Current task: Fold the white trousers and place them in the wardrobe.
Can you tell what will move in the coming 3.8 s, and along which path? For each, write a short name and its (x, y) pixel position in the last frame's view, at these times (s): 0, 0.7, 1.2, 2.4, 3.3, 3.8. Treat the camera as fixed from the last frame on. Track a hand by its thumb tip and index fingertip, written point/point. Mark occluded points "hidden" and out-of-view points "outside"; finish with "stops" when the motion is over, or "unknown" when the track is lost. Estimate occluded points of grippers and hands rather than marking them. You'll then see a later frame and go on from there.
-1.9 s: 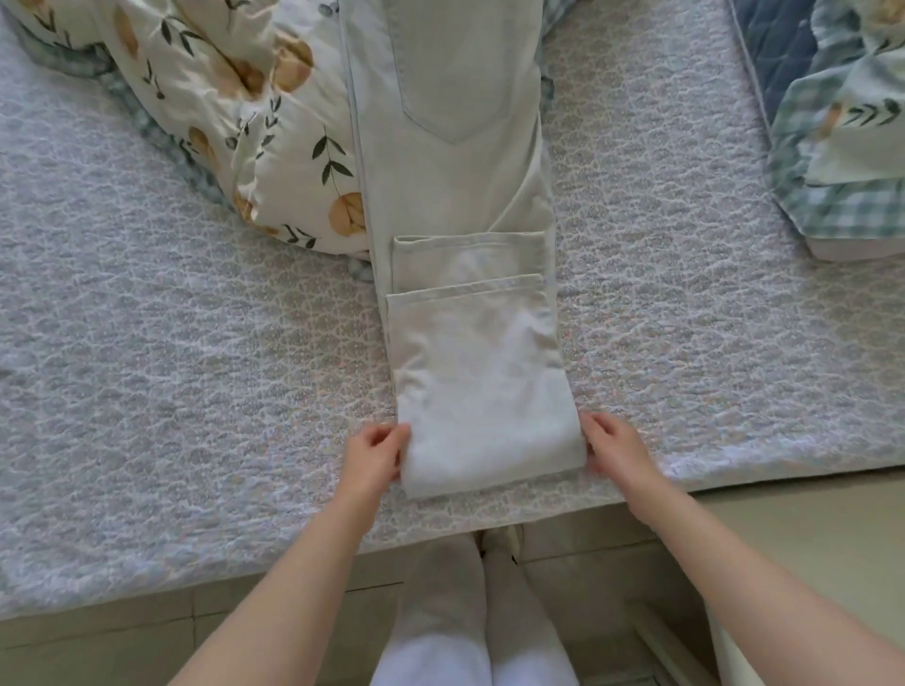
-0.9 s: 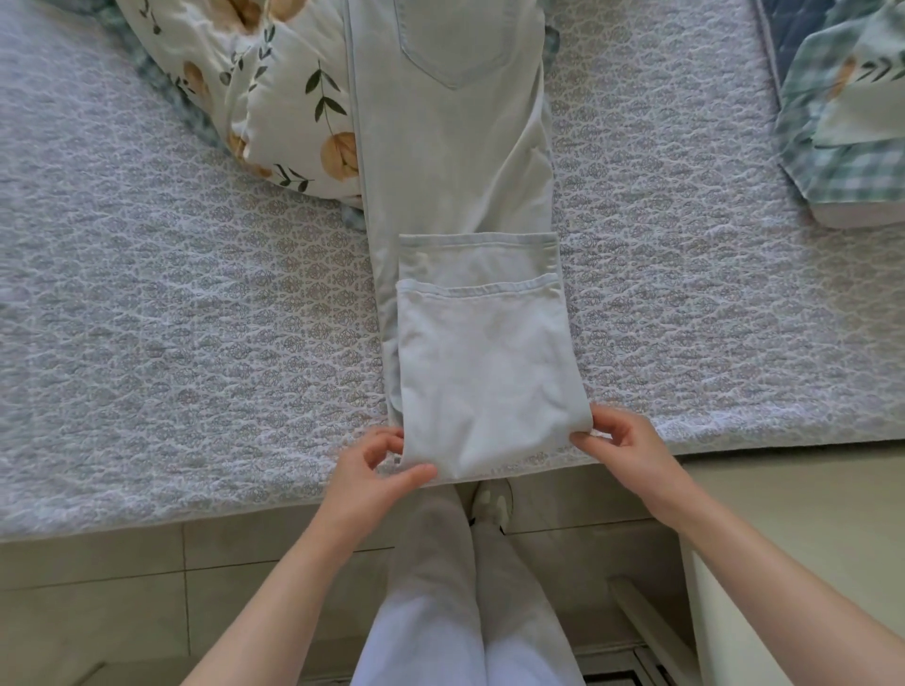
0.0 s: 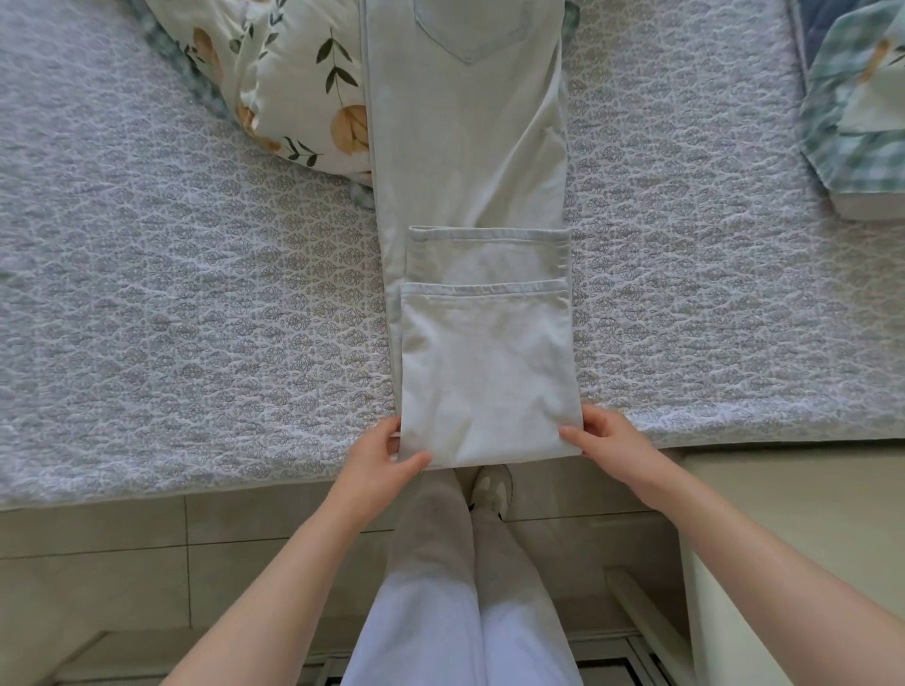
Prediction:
white trousers: (475, 209) (473, 232) (471, 238) (476, 227) (498, 210) (495, 218)
left hand: (428, 456)/(425, 428) (406, 492)/(394, 488) (353, 422)/(417, 378) (411, 372)/(457, 357) (417, 401)/(421, 371) (416, 398)/(422, 391)
right hand: (561, 429)/(546, 414) (583, 478)/(560, 406) (625, 403)/(548, 361) (567, 365)/(517, 339) (567, 388)/(563, 358) (561, 390)/(560, 409)

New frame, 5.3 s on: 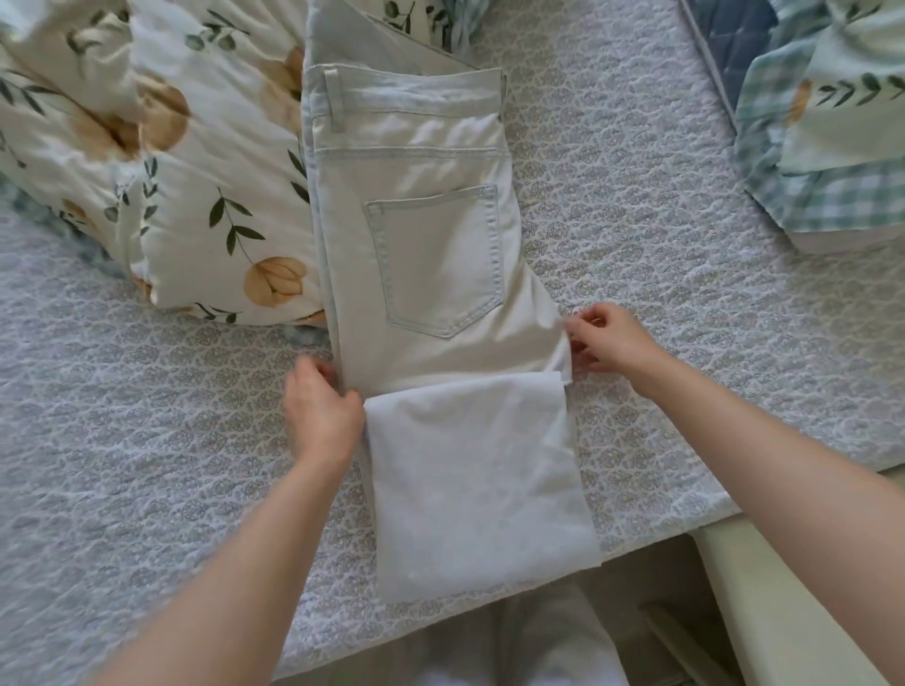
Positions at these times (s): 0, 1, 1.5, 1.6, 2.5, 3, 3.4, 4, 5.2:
white trousers: (445, 325) (446, 326) (438, 326) (436, 325) (435, 324) (436, 321) (444, 339) (464, 305) (513, 404)
left hand: (346, 391)/(332, 377) (561, 384)/(538, 348) (514, 405)/(498, 397) (512, 368)/(501, 357) (355, 432)/(429, 404) (379, 448)/(431, 390) (410, 449)/(435, 392) (414, 396)/(409, 395) (453, 547)/(467, 541)
right hand: (567, 322)/(571, 327) (546, 310)/(558, 321) (480, 292)/(487, 335) (481, 288)/(488, 335) (527, 373)/(481, 373) (529, 375)/(478, 382) (556, 411)/(498, 372) (560, 322)/(553, 354) (637, 471)/(641, 491)

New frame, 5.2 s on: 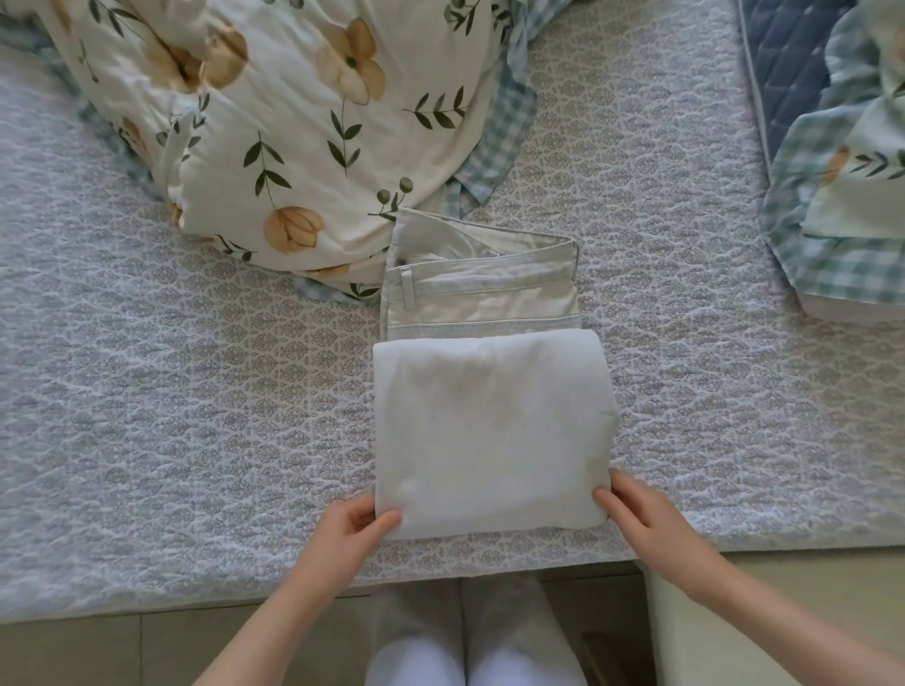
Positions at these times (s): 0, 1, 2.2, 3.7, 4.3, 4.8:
white trousers: (488, 396) (487, 391) (491, 295) (498, 322) (505, 396) (289, 586)
left hand: (400, 516)/(415, 513) (380, 381)/(450, 379) (410, 323)/(404, 320) (425, 318)/(399, 331) (424, 395)/(414, 397) (150, 650)/(149, 642)
right hand: (588, 485)/(588, 505) (579, 388)/(518, 380) (576, 313)/(572, 317) (570, 321)/(590, 333) (601, 377)/(597, 384) (432, 528)/(441, 516)

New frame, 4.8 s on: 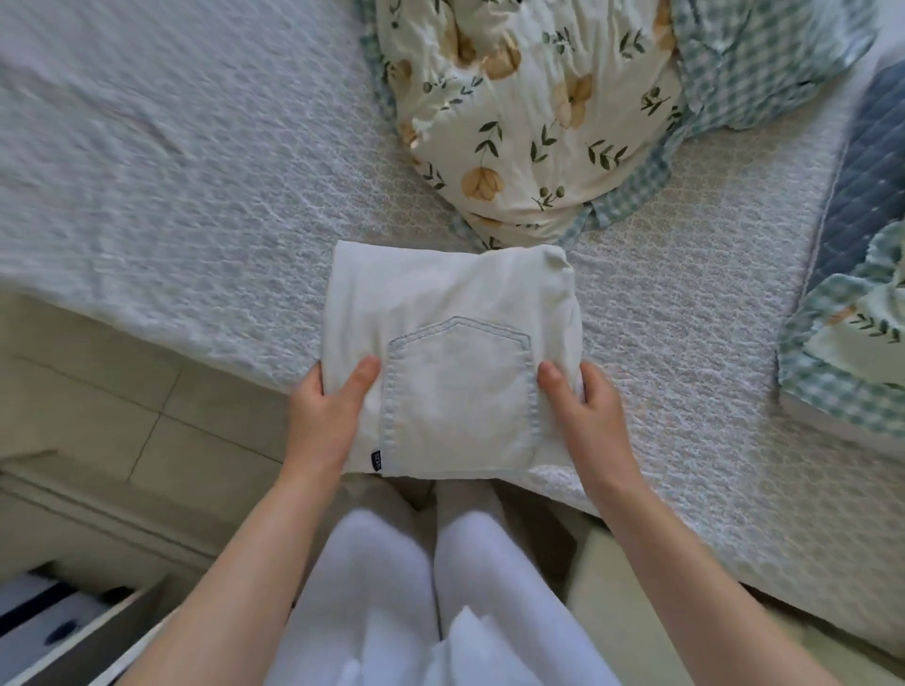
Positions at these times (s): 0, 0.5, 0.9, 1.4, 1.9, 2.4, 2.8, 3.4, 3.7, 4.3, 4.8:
white trousers: (454, 361) (96, 456) outside outside outside outside hidden hidden hidden hidden hidden
left hand: (374, 357)/(366, 357) outside outside outside outside outside unknown
right hand: (544, 363)/(542, 365) (211, 404)/(245, 425) outside outside outside outside unknown

